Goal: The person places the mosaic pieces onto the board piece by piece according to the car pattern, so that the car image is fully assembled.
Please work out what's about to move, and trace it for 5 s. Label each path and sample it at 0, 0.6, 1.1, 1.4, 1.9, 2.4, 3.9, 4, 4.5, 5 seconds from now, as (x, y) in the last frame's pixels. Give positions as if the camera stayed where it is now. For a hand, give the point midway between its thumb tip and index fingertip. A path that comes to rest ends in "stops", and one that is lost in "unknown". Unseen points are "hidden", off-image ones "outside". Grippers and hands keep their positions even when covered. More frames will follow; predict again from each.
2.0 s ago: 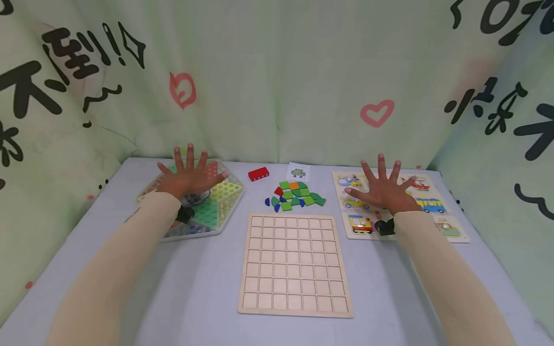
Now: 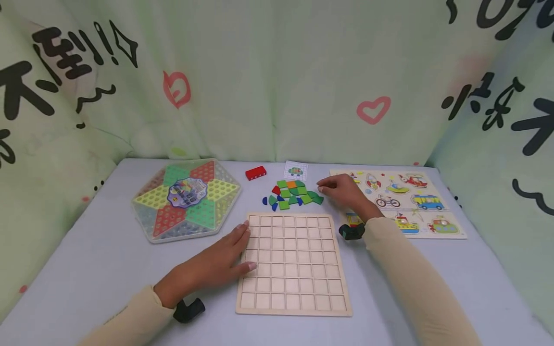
dark green quarter-circle tile: (313, 195) (313, 195) (312, 195) (312, 195) (313, 195) (317, 193) (283, 226) (282, 229) (277, 243) (276, 243)
left hand: (261, 245) (263, 266) (261, 271) stops
right hand: (325, 186) (318, 190) (317, 192) (317, 192) (318, 194) (322, 192) (291, 223) (289, 227) (284, 239) (283, 240)

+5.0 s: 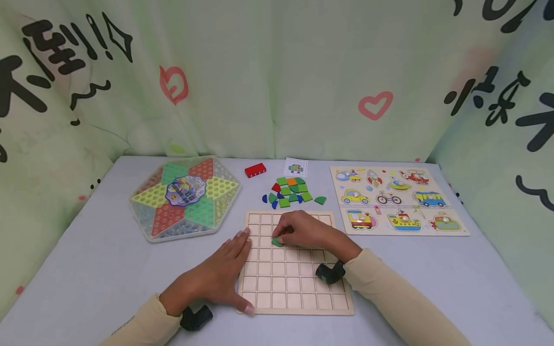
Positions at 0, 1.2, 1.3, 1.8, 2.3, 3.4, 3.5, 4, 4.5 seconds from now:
right hand: (283, 239) (283, 239) (283, 238) (281, 232) (293, 215) (316, 189) (316, 190) (314, 193) (314, 196)

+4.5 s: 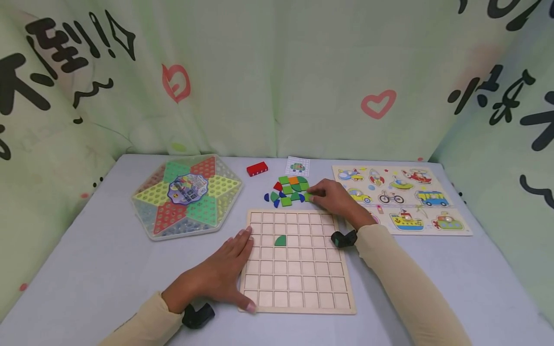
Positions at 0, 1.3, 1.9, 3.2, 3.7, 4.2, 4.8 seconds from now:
light green square tile: (308, 196) (314, 186) (314, 194) (293, 232) (292, 238) stops
right hand: (316, 195) (321, 184) (320, 190) (298, 226) (297, 233) stops

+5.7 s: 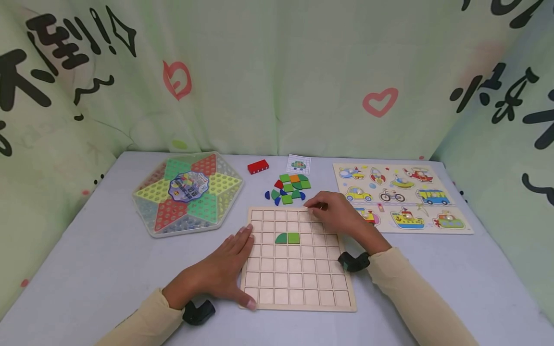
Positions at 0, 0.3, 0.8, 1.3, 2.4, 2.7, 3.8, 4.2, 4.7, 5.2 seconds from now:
dark green quarter-circle tile: (323, 198) (323, 198) (323, 198) (321, 197) (322, 196) (323, 197) (313, 212) (311, 220) (309, 235) (307, 238)
right hand: (315, 208) (323, 199) (328, 193) (326, 196) (328, 196) (328, 194) (321, 209) (318, 217) (315, 231) (312, 234)

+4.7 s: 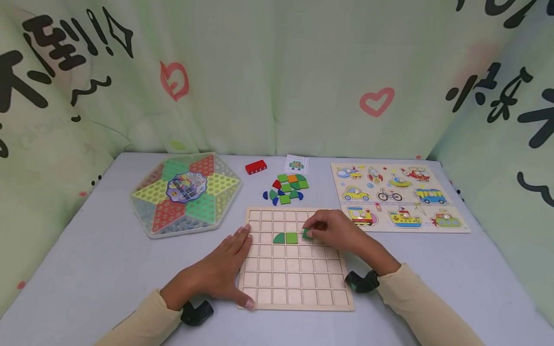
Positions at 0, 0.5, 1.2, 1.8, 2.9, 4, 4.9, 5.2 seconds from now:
right hand: (313, 230) (310, 233) (308, 235) (308, 225) (308, 192) (300, 193) (304, 190) (305, 190)

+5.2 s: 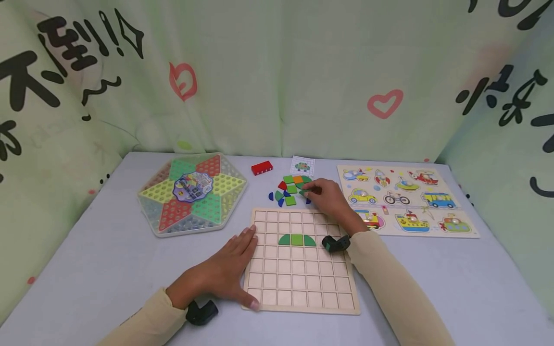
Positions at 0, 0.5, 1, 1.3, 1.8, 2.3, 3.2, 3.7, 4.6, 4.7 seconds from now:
dark green quarter-circle tile: (305, 193) (302, 198) (297, 203) (291, 211) (282, 224) (275, 237) (271, 251) stops
right hand: (311, 192) (308, 197) (303, 202) (298, 209) (290, 222) (283, 234) (278, 246) (277, 248) (285, 234) (285, 232)

